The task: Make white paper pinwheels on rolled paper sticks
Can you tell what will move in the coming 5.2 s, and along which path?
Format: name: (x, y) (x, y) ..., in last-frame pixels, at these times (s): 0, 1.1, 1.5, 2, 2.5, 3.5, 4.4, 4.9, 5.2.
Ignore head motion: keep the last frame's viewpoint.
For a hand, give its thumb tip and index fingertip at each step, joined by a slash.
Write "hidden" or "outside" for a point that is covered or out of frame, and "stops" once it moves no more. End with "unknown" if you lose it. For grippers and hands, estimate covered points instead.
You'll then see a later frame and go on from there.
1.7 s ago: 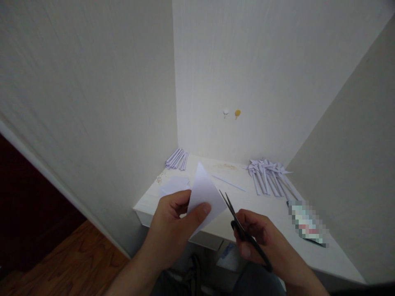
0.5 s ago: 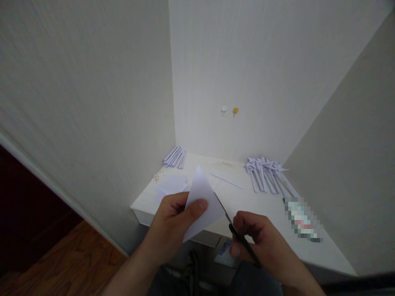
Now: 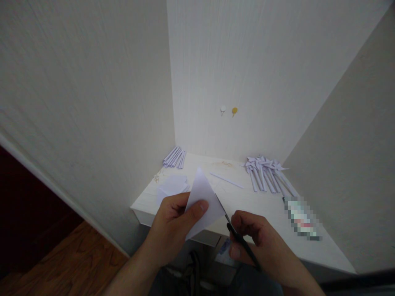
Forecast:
white folded paper square: (204, 203) (202, 202) (202, 203) (201, 203) (204, 207) (205, 213) (208, 221) stops
black-handled scissors: (233, 229) (231, 230) (231, 230) (231, 229) (231, 230) (228, 230) (230, 229) (228, 227) (226, 222)
left hand: (209, 201)/(210, 212) (208, 202)/(208, 214) (207, 203)/(208, 215) (206, 202)/(206, 214) (209, 204)/(209, 217) (205, 196)/(194, 215) (209, 201)/(196, 219) (209, 202)/(191, 219) (213, 204)/(195, 220)
right hand: (225, 252)/(238, 244) (225, 252)/(236, 243) (225, 252)/(237, 243) (223, 250)/(239, 242) (222, 248)/(236, 242) (220, 246)/(231, 242) (216, 241)/(231, 237) (214, 245)/(227, 236) (211, 236)/(225, 233)

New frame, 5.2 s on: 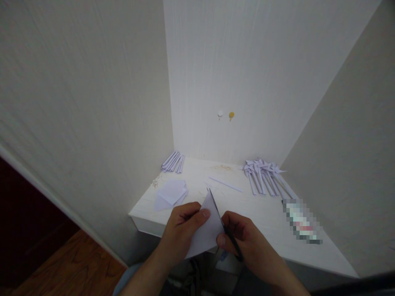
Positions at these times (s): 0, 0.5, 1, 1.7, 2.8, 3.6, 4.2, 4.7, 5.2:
white folded paper square: (206, 228) (204, 220) (201, 215) (196, 196) (212, 197) (212, 198) (217, 202) (222, 207) (222, 207)
black-handled scissors: (225, 227) (222, 219) (224, 208) (246, 212) (246, 203) stops
left hand: (212, 209)/(194, 226) (210, 204)/(200, 214) (206, 199)/(196, 210) (196, 197)/(194, 201) (211, 206)/(209, 212) (205, 210)/(201, 220) (202, 208)/(197, 205) (203, 206)/(201, 203) (202, 207)/(201, 202)
right hand: (210, 242)/(224, 238) (208, 226)/(225, 230) (215, 212)/(228, 220) (248, 215)/(254, 221) (217, 206)/(217, 210) (230, 199)/(225, 210) (242, 202)/(233, 202) (235, 206)/(225, 214) (232, 207)/(222, 214)

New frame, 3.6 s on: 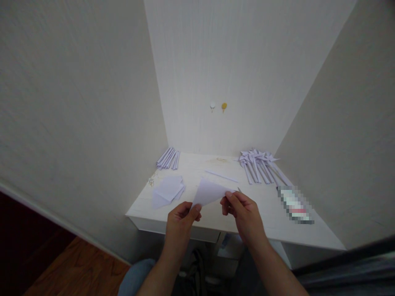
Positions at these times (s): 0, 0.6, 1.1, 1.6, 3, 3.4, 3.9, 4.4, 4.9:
white folded paper square: (208, 192) (214, 195) (218, 200) (218, 199) (204, 215) (205, 218) (209, 209) (209, 220) (210, 223)
left hand: (202, 204)/(199, 214) (198, 203)/(194, 200) (199, 201)/(197, 198) (199, 201)/(197, 197) (205, 199)/(203, 199) (210, 213)/(211, 206) (209, 212)/(218, 214) (206, 209)/(210, 211) (205, 210)/(214, 208)
right hand: (226, 191)/(222, 202) (238, 193)/(229, 193) (231, 197)/(222, 206) (228, 199)/(219, 206) (229, 221)/(216, 226) (223, 227)/(212, 232) (220, 214)/(220, 218) (218, 219)/(218, 221) (216, 218)/(217, 227)

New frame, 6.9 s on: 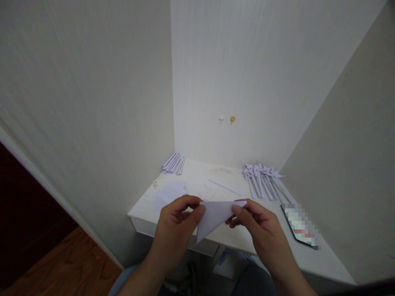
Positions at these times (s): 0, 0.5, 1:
left hand: (204, 207)/(203, 207) (210, 208)/(207, 208) (211, 209)/(212, 215)
right hand: (232, 206)/(227, 216) (216, 213)/(212, 212) (214, 211)/(208, 210)

